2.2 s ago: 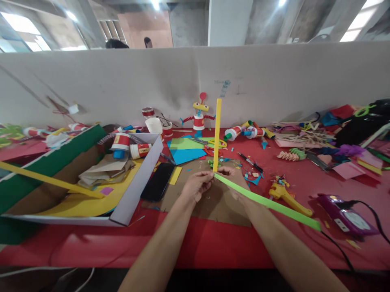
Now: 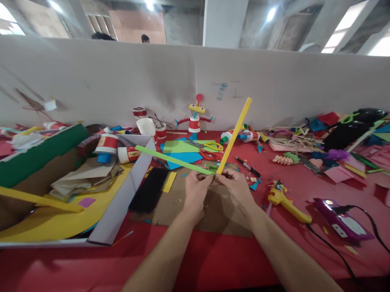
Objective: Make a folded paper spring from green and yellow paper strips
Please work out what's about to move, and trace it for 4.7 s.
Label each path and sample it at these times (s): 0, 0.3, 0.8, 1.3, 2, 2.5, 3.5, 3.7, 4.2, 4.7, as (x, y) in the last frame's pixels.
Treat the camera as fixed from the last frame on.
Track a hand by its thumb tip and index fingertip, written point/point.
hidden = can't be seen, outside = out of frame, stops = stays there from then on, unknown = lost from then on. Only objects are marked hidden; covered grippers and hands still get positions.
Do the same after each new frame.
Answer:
left hand: (216, 175)/(209, 170) (218, 178)/(215, 173) (217, 175)/(214, 174) (215, 173)/(212, 174) (216, 174)/(214, 175) (216, 173)/(214, 175) (215, 174)/(212, 177) (216, 174)/(213, 177) (219, 178)/(214, 176) (215, 174)/(209, 170)

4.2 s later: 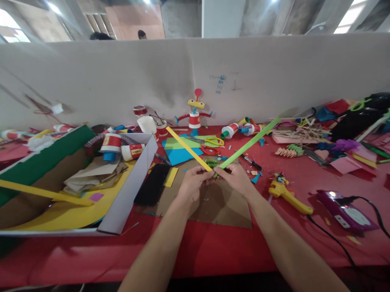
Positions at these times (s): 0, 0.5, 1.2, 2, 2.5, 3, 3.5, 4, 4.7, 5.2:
left hand: (217, 171)/(213, 170) (214, 168)/(208, 164) (212, 168)/(205, 165) (214, 168)/(209, 166) (214, 168)/(209, 166) (215, 170)/(210, 163) (211, 169)/(209, 167) (212, 167)/(212, 166) (211, 170)/(209, 168) (213, 171)/(208, 169)
right hand: (215, 168)/(216, 173) (216, 166)/(213, 167) (212, 172)/(211, 167) (215, 168)/(212, 166) (215, 168)/(213, 167) (216, 166)/(215, 165) (216, 167)/(215, 167) (216, 166)/(215, 167) (215, 168)/(215, 168) (212, 172)/(212, 169)

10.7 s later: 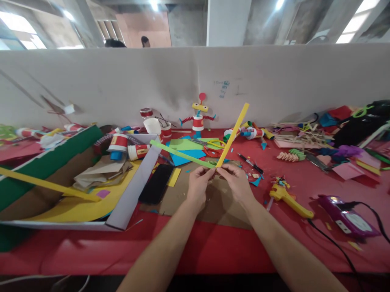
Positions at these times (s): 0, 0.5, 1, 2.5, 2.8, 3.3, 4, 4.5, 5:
green and yellow paper strip spring: (217, 167) (218, 170) (218, 172) (216, 170) (213, 169) (207, 166) (217, 170) stops
left hand: (216, 168)/(214, 171) (215, 171)/(213, 169) (219, 170)/(215, 169) (218, 170)/(213, 170) (216, 169)/(212, 167) (209, 167)/(206, 168) (217, 169)/(215, 171) (214, 169)/(211, 169) (215, 168)/(213, 168)
right hand: (218, 168)/(215, 168) (218, 170)/(216, 169) (216, 174)/(214, 172) (219, 169)/(216, 170) (225, 164)/(223, 169) (239, 156)/(236, 153) (217, 171)/(215, 173) (215, 173)/(215, 168) (217, 173)/(213, 169)

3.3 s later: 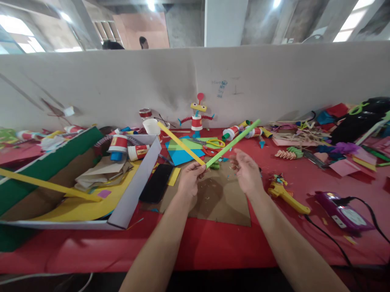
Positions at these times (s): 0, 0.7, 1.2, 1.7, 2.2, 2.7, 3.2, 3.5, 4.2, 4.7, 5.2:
green and yellow paper strip spring: (206, 165) (215, 169) (213, 168) (212, 168) (213, 168) (214, 169) (215, 169) (217, 169) (215, 170) (212, 169) (215, 171)
left hand: (208, 166)/(205, 167) (215, 168)/(213, 170) (213, 168)/(209, 168) (213, 167)/(211, 167) (212, 167)/(211, 167) (214, 167)/(213, 167) (216, 170)/(213, 166) (215, 170)/(214, 167) (216, 170)/(213, 171) stops
right hand: (237, 155)/(234, 152) (215, 170)/(214, 172) (214, 172)/(213, 167) (215, 172)/(211, 168) (215, 172)/(213, 168) (216, 171)/(215, 169) (217, 170)/(216, 168) (219, 168)/(218, 168) (215, 172)/(214, 170) (214, 171)/(212, 169) (216, 170)/(215, 171)

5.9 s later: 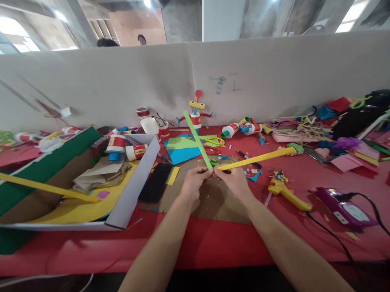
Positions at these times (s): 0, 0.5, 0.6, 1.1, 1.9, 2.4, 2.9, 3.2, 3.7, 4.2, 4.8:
right hand: (216, 170)/(214, 170) (215, 167)/(213, 169) (216, 165)/(214, 169) (223, 159)/(219, 167) (216, 167)/(212, 165) (216, 167)/(215, 166) (215, 170)/(213, 165) (215, 167)/(214, 166) (216, 169)/(213, 171) (217, 164)/(215, 172) (232, 156)/(228, 162)

